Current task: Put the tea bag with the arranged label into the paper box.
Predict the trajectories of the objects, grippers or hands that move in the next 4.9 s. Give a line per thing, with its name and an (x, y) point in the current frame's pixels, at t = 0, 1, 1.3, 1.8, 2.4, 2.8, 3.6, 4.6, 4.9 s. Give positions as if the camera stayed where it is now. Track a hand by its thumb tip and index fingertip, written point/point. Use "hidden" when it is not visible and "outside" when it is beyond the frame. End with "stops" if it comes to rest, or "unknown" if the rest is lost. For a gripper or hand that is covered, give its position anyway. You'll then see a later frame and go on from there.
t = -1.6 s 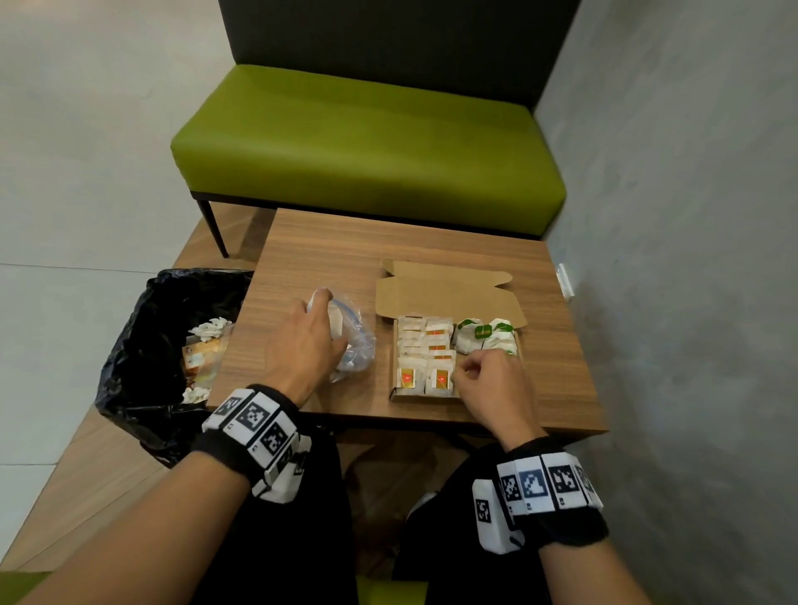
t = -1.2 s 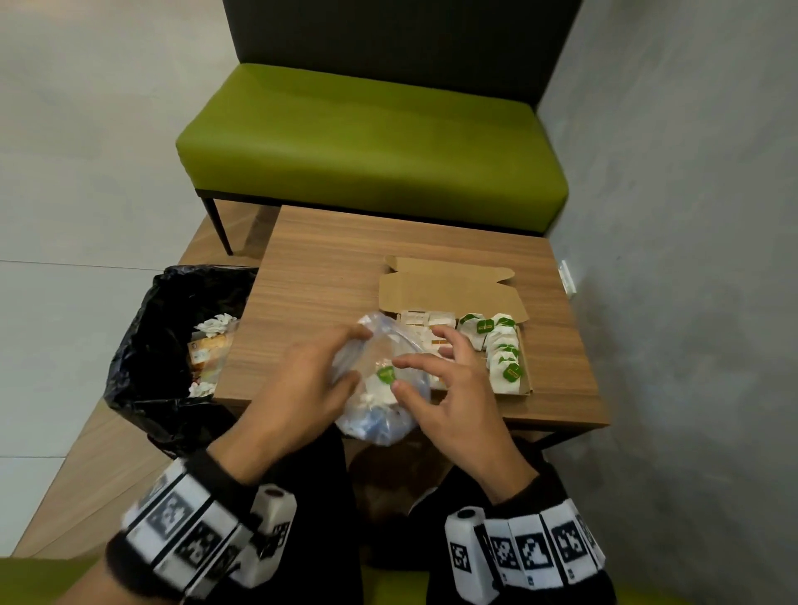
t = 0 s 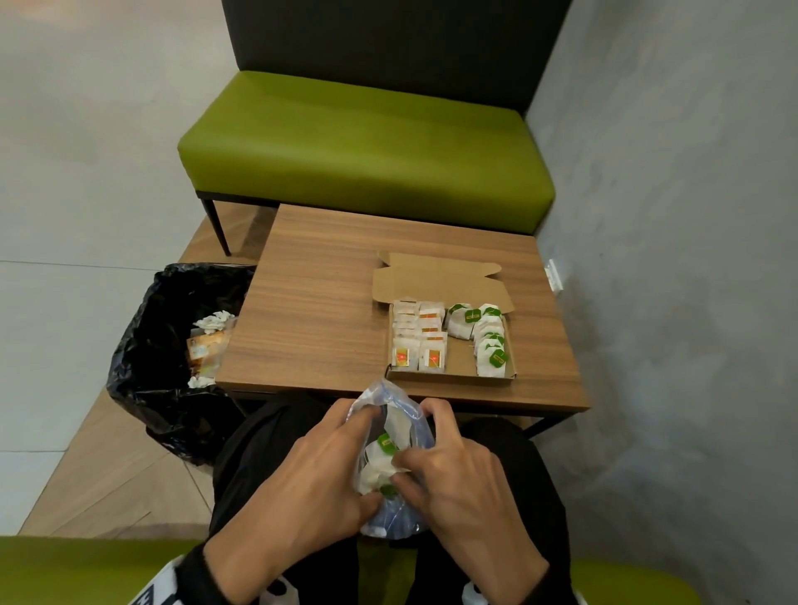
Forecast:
clear plastic zip bag: (391, 459) (378, 423) (347, 336) (338, 315) stops
white tea bag with green label: (382, 472) (426, 401) (460, 377) (461, 373) (404, 407) (399, 404) (347, 385) (371, 384) (391, 397)
left hand: (394, 491)/(395, 397) (380, 452)/(365, 369) (353, 366)/(328, 302) (333, 347)/(325, 296) (410, 406)/(409, 407) (397, 400)/(402, 400) (354, 382)/(335, 395) (371, 375)/(368, 375) (388, 382)/(389, 390)
right hand: (383, 469)/(390, 461) (437, 400)/(434, 412) (472, 379)/(467, 384) (476, 373)/(472, 383) (417, 437)/(416, 385) (356, 456)/(352, 447) (384, 483)/(361, 475) (364, 491)/(361, 488) (393, 482)/(394, 484)

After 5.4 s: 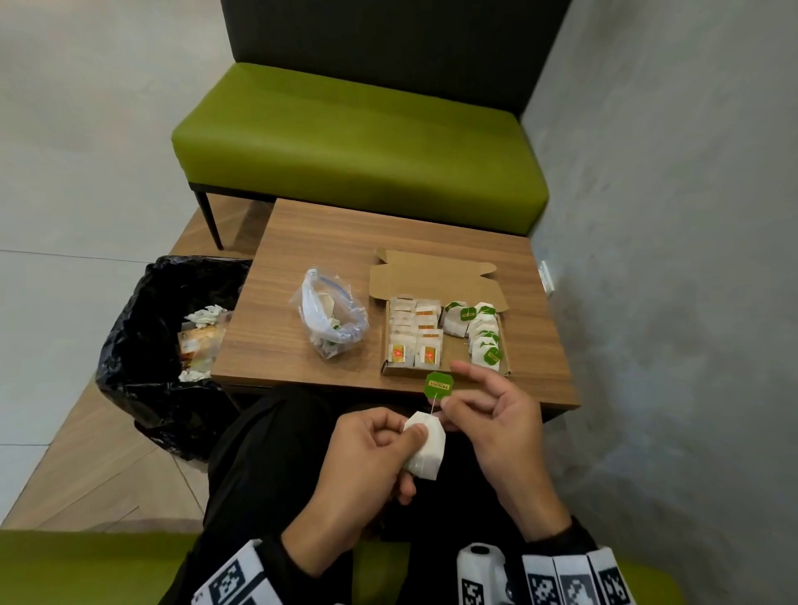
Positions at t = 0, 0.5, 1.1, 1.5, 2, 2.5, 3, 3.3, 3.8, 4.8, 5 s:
clear plastic zip bag: (332, 313) (332, 313) (332, 313) (332, 313) (332, 313) (332, 313) (338, 318) (346, 333) (357, 364) (353, 328) (350, 325)
white tea bag with green label: (425, 445) (425, 432) (428, 403) (454, 341) (458, 321) (455, 320) stops
left hand: (424, 423)/(424, 434) (415, 408)/(432, 426) (427, 405)/(434, 404) (441, 367)/(439, 346) (432, 389)/(423, 362) (429, 385)/(423, 361) (332, 309)/(322, 288) (331, 335)/(339, 304) (343, 362)/(357, 320) (348, 342)/(345, 304) (347, 333)/(347, 305)
right hand: (443, 398)/(449, 366) (440, 427)/(430, 421) (432, 408)/(432, 387) (463, 339)/(461, 333) (460, 320)/(461, 319) (464, 308)/(467, 305) (429, 314)/(429, 312) (356, 336)/(357, 326) (357, 383)/(348, 348) (447, 333)/(446, 318) (453, 335)/(453, 319)

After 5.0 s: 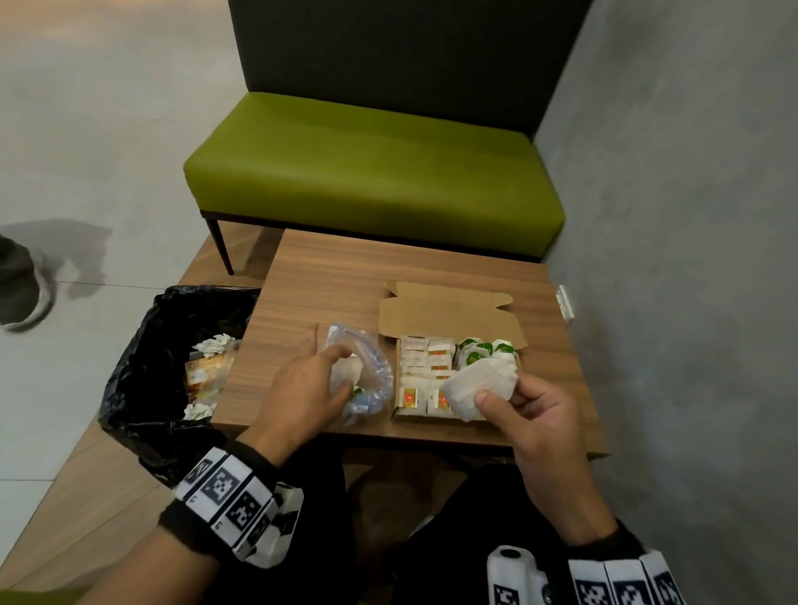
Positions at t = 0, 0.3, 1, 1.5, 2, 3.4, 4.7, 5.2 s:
clear plastic zip bag: (359, 373) (361, 363) (361, 363) (361, 363) (374, 362) (374, 418) (342, 348) (342, 348)
white tea bag: (479, 387) (443, 413) (478, 362) (473, 367) stops
white tea bag with green label: hidden hidden hidden hidden hidden (421, 400) (449, 450) (441, 461)
left hand: (355, 381)/(356, 349) (432, 414)/(431, 397) (455, 419)/(448, 393) (450, 426)/(449, 401) (373, 363)/(366, 340) (373, 442)/(359, 367) (448, 441)/(447, 451) (439, 452)/(444, 462)
right hand: (472, 397)/(472, 378) (441, 422)/(434, 411) (488, 356)/(483, 355) (479, 353)/(476, 352) (491, 349)/(493, 346) (427, 401)/(420, 403) (422, 535)/(419, 480) (445, 487)/(444, 474)

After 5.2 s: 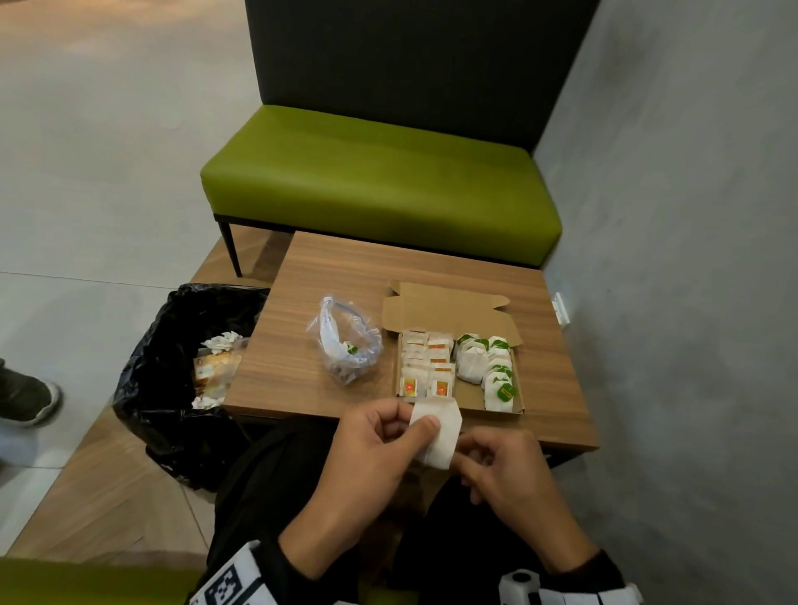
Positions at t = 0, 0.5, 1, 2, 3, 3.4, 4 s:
white tea bag with green label: (436, 432) (443, 451) (438, 455) (447, 429) (472, 357) (471, 364) (471, 364)
left hand: (435, 419)/(439, 429) (446, 438)/(450, 451) (439, 441)/(435, 464) (450, 429)/(461, 423) (453, 439)/(446, 400) (448, 435)/(444, 400) (371, 326)/(360, 307)
right hand: (440, 458)/(439, 447) (464, 411)/(454, 395) (450, 430)/(442, 430) (455, 433)/(451, 413) (477, 358)/(474, 359) (478, 361)/(473, 356) (474, 348)/(474, 343)

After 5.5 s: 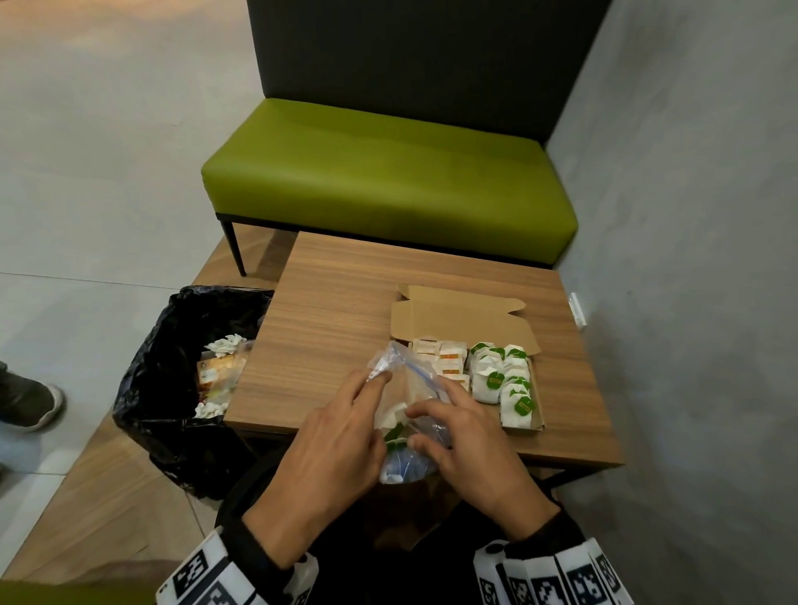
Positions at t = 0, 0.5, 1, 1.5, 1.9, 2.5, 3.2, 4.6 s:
clear plastic zip bag: (407, 413) (407, 422) (397, 416) (361, 363) (365, 336) (367, 351) (367, 351) (409, 377)
white tea bag with double green label: (397, 435) (395, 429) (404, 427) (475, 390) (473, 394) (511, 378) (490, 387) (499, 378)
left hand: (386, 432)/(392, 369) (393, 435)/(400, 374) (387, 431)/(381, 356) (375, 395)/(358, 332) (434, 386)/(424, 340) (478, 414)/(473, 388) (474, 430)/(476, 407) (375, 376)/(405, 363)
right hand: (405, 439)/(400, 415) (393, 459)/(389, 438) (416, 427)/(415, 425) (488, 390)/(490, 389) (484, 392)/(482, 389) (518, 378)/(512, 369) (496, 382)/(494, 373) (422, 387)/(417, 355)

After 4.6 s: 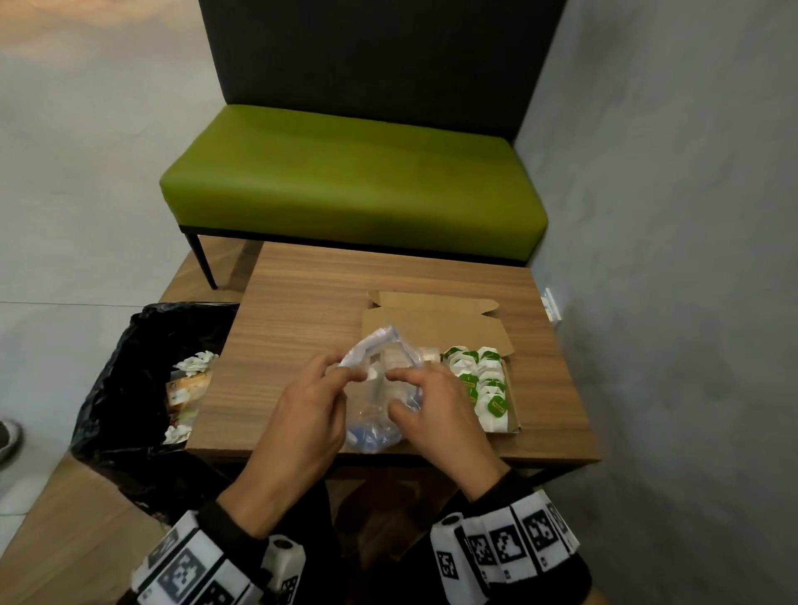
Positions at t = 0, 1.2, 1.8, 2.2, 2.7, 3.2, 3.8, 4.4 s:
clear plastic zip bag: (378, 389) (339, 359) stops
white tea bag: hidden (435, 383) (431, 418) (474, 396) (468, 412) (460, 413) (467, 414) hidden
left hand: (339, 393)/(370, 377) (344, 392)/(326, 351) (437, 418)/(438, 413) (447, 433)/(436, 396) (439, 461)/(430, 416) (441, 462)/(431, 417) (439, 459)/(433, 414) (421, 417)/(420, 393)
right hand: (390, 400)/(384, 366) (450, 380)/(447, 366) (442, 416)/(439, 394) (489, 389)/(484, 382) (474, 393)/(467, 393) (468, 410)/(458, 394) (475, 407)/(475, 383) (439, 429)/(441, 398)

